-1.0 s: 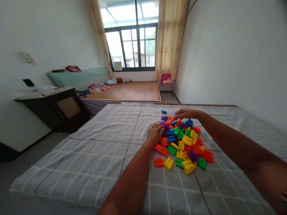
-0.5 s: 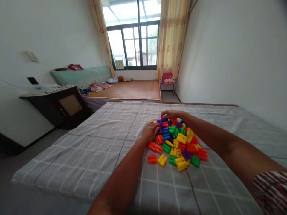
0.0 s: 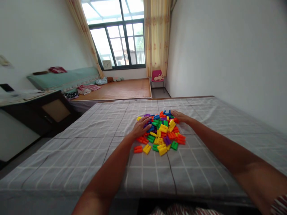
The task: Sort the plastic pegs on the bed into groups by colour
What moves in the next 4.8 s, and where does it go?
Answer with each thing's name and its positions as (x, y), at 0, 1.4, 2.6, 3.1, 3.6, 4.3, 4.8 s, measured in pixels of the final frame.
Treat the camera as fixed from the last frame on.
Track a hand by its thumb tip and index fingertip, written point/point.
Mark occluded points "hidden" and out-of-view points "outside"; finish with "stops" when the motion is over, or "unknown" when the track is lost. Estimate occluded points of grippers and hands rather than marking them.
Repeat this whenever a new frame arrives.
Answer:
left hand: (150, 125)/(152, 119) (144, 123)/(148, 120) stops

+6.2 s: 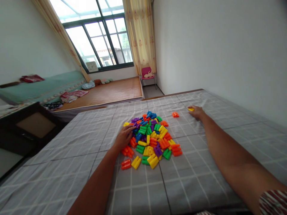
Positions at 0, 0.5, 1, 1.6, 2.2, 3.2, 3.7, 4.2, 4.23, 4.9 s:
yellow plastic peg: (191, 109) (192, 108) (192, 109) (193, 109) (192, 109) (175, 133) (175, 133) (175, 133) (175, 133) (181, 124)
orange plastic peg: hidden hidden hidden hidden hidden (174, 108) (180, 109) (178, 113) stops
right hand: (190, 112)/(189, 108) (189, 110)/(190, 107) (191, 111)/(189, 107) (173, 112)/(171, 107) (190, 112)/(188, 108) (174, 113)/(172, 108) (180, 111)/(177, 106) (169, 125)/(164, 122) (168, 128)/(164, 124) (181, 130)/(178, 124)

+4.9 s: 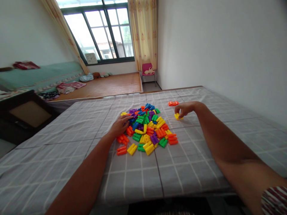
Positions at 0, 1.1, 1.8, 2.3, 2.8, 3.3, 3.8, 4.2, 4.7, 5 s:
orange plastic peg: hidden hidden (165, 127) (165, 127) (165, 127) (165, 127) (164, 125) (166, 117) (177, 95) (181, 99)
left hand: (129, 122)/(133, 117) (128, 121)/(133, 117) (125, 119)/(129, 116) (124, 118)/(127, 116) (124, 119)/(127, 116) (124, 119)/(128, 117) (124, 119)/(127, 117) (128, 120)/(130, 115) (125, 119)/(127, 115) (124, 117)/(126, 114)
right hand: (177, 122)/(175, 116) (152, 132)/(147, 132) (174, 107)/(175, 106) (175, 109)/(176, 107) (180, 105)/(177, 102) (176, 104)/(174, 102) (165, 127)/(160, 119) (167, 117)/(166, 116) (176, 98)/(178, 96) (180, 100)/(184, 100)

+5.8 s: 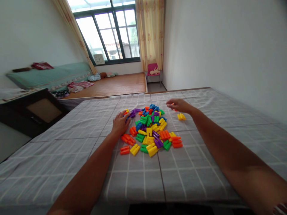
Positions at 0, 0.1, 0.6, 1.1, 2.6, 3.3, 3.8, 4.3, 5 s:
yellow plastic peg: hidden hidden hidden (155, 116) (189, 114) hidden hidden hidden hidden
yellow plastic peg: hidden hidden hidden hidden hidden hidden (167, 110) (182, 113) (180, 115)
left hand: (131, 119)/(133, 114) (138, 121)/(140, 115) (131, 120)/(133, 120) (139, 119)/(141, 116) (134, 120)/(137, 118) (138, 125)/(140, 122) stops
right hand: (169, 107)/(168, 105) (162, 115)/(160, 111) (163, 119)/(161, 117) (155, 122)/(153, 118) (188, 113)/(190, 112) (155, 124)/(157, 123) (167, 108)/(166, 108) (179, 111)/(180, 112) (181, 120)/(178, 114)

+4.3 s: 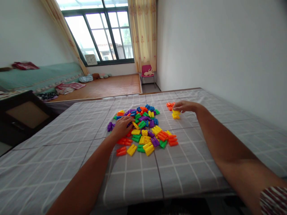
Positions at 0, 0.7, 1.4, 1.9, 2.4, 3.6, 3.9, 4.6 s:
yellow plastic peg: (157, 130) (157, 130) (156, 130) (156, 130) (164, 105) (179, 122) (178, 122) (177, 121)
left hand: (132, 125)/(135, 122) (132, 125)/(136, 121) (137, 131)/(139, 128) (135, 127)/(136, 125) stops
right hand: (173, 111)/(174, 112) (175, 119)/(173, 114) (151, 143)/(142, 139) (158, 131)/(157, 127) (167, 108)/(165, 106) (183, 122)/(184, 117) (182, 123)/(183, 119) (172, 110)/(174, 112)

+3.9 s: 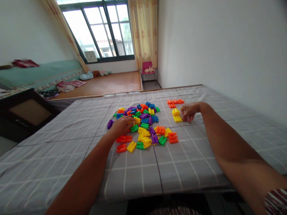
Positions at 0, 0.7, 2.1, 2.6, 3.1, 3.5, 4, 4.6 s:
yellow plastic peg: hidden hidden (187, 110) (183, 110) (180, 112) stops
left hand: (134, 123)/(136, 121) (134, 123)/(136, 121) (133, 123)/(136, 120) (133, 123)/(136, 120) (133, 122)/(136, 120) (133, 120)/(137, 117) (130, 121)/(135, 117) (127, 121)/(133, 119)
right hand: (182, 120)/(183, 117) (172, 107)/(174, 110) (185, 109)/(180, 109) (184, 113)/(179, 109) (183, 115)/(175, 109) (167, 108)/(165, 108) (156, 120)/(153, 122) (157, 125)/(158, 119)

